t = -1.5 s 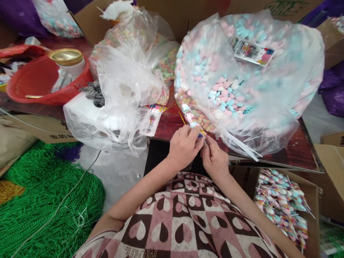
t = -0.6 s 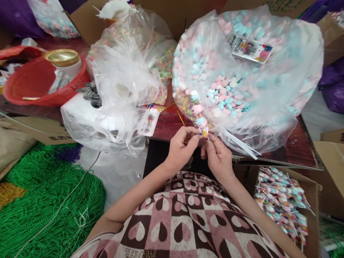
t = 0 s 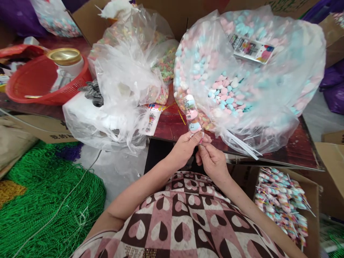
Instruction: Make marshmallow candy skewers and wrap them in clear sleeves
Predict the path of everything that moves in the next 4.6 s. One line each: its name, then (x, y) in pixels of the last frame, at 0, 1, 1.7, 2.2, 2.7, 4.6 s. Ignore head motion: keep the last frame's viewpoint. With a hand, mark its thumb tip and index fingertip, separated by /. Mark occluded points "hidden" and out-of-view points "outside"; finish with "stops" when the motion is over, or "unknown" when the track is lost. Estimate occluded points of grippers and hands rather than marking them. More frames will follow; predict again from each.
sleeved marshmallow skewer: (193, 118) (192, 123) (219, 129) (210, 126) (159, 104) (178, 107)
gold twist tie: (182, 118) (182, 118) (182, 118) (182, 118) (182, 118) (174, 122)
left hand: (205, 132)/(208, 141) (203, 135)/(201, 144) (211, 143)/(206, 147) (203, 141)/(198, 143) (162, 114)/(166, 125) (176, 118)/(177, 129)
right hand: (199, 146)/(195, 153) (214, 136)/(212, 127) (225, 120)/(231, 118) (209, 116)/(210, 114) (186, 119)/(184, 117) (182, 125)/(180, 124)

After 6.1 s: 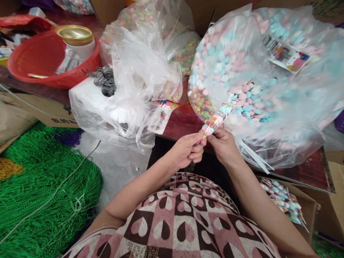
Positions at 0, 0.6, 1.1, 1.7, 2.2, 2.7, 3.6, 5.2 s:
sleeved marshmallow skewer: (214, 123) (214, 120) (212, 119) (227, 117) (209, 136) (199, 150) (204, 124) hidden
gold twist tie: (206, 136) (204, 138) (202, 135) (209, 134) (214, 120) (207, 131) (204, 141) hidden
left hand: (205, 129)/(202, 143) (203, 127)/(199, 140) (203, 128)/(199, 141) (210, 136)/(212, 130) (212, 130)/(215, 157) unknown
right hand: (203, 131)/(202, 134) (205, 135)/(203, 140) (203, 137)/(200, 136) (210, 136)/(216, 143) (217, 123)/(216, 128) (211, 132)/(206, 135) (207, 139)/(206, 140) (327, 191)/(330, 186)

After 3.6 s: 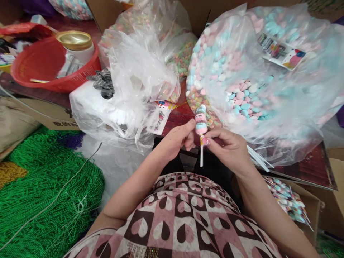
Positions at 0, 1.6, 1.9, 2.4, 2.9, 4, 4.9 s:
clear printed sleeve: (161, 118) (161, 118) (161, 118) (161, 118) (164, 114) (208, 133) (216, 138)
left hand: (198, 121)/(204, 137) (214, 135)/(216, 134) (197, 128)/(201, 128) (164, 108)/(163, 105) (164, 104)/(166, 107) (203, 131)/(196, 138) (215, 135)/(207, 139)
right hand: (205, 138)/(204, 139) (327, 188)/(330, 183) (218, 138)/(213, 134) (212, 128)/(207, 126) (211, 129)/(205, 127) (222, 124)/(219, 134) (226, 131)/(220, 134)

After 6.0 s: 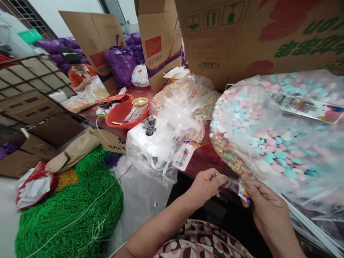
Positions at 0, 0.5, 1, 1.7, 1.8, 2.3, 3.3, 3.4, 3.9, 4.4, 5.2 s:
clear printed sleeve: (232, 185) (235, 176) (242, 175) (238, 169) (234, 168) (235, 172) (240, 182) (240, 185) (239, 176) (236, 171) (234, 161)
pastel marshmallow skewer: hidden hidden outside outside outside outside (284, 208) (273, 206) (262, 199) (261, 198) (247, 188)
left hand: (226, 172)/(219, 181) (229, 166)/(221, 173) (240, 168)/(228, 172) (233, 165)/(222, 171) (232, 163)/(222, 171) (225, 163)/(221, 173) (235, 169)/(226, 178) (238, 171)/(227, 180) (227, 157)/(240, 162) (240, 170)/(239, 162) (252, 171)/(251, 171)
right hand: (242, 178)/(239, 178) (328, 202)/(314, 189) outside outside outside outside (332, 238)/(322, 232) (319, 235)/(310, 231) (294, 225)/(289, 222) (290, 226)/(281, 221) (268, 213)/(254, 211)

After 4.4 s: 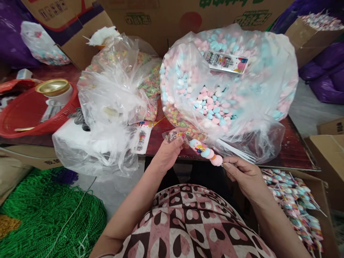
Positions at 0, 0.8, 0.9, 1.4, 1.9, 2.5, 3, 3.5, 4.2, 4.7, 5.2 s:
clear printed sleeve: (182, 139) (178, 131) (178, 130) (171, 125) (164, 129) (167, 129) (168, 131) (170, 134) (167, 132) (166, 133) (172, 130)
pastel marshmallow skewer: (206, 153) (196, 149) (195, 149) (187, 145) (183, 146) (183, 143) (183, 146) (183, 146) (179, 143) (177, 144) (180, 141)
left hand: (183, 138)/(185, 130) (191, 135)/(193, 135) (192, 135)/(194, 135) (187, 133)/(187, 135) (181, 135)/(183, 130) (191, 139)/(193, 143) (178, 133)/(181, 132) (187, 136)/(188, 145) (179, 133)/(183, 135) (176, 133)/(182, 131) (187, 142)/(192, 143)
right hand: (223, 163)/(220, 162) (210, 162)/(204, 164) (208, 162)/(202, 164) (202, 164)/(199, 164) (202, 163)/(195, 166) (200, 160)/(197, 163) (202, 160)/(197, 162) (201, 158)/(196, 160) (198, 162)/(193, 163) (197, 163)/(191, 166) (197, 162)/(191, 169)

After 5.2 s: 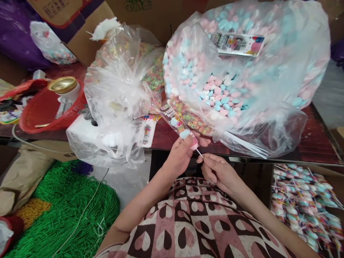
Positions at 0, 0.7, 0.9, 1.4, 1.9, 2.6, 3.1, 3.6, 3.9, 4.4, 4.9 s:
clear printed sleeve: (175, 123) (174, 128) (179, 125) (179, 120) (185, 119) (196, 122) (197, 121) (203, 119) (191, 120) (190, 111) (166, 121)
pastel marshmallow skewer: (185, 134) (187, 140) (189, 137) (188, 131) (189, 128) (195, 131) (195, 131) (197, 132) (189, 130) (191, 124) (174, 128)
left hand: (191, 134)/(197, 135) (183, 128)/(191, 123) (196, 134)/(198, 135) (199, 136)/(203, 137) (200, 138)/(200, 144) (201, 140)/(197, 145) (199, 138)/(198, 140) (196, 143)/(198, 133) (191, 141)/(192, 135) (192, 136)/(193, 124) (169, 112)/(175, 108)
right hand: (203, 155)/(196, 162) (204, 156)/(196, 159) (202, 155)/(195, 158) (202, 155)/(195, 154) (208, 139)/(202, 138) (203, 141)/(200, 143) (202, 142)/(200, 144) (196, 141)/(199, 146) (194, 148)/(196, 152) (186, 152)/(186, 154) (194, 154)/(189, 152)

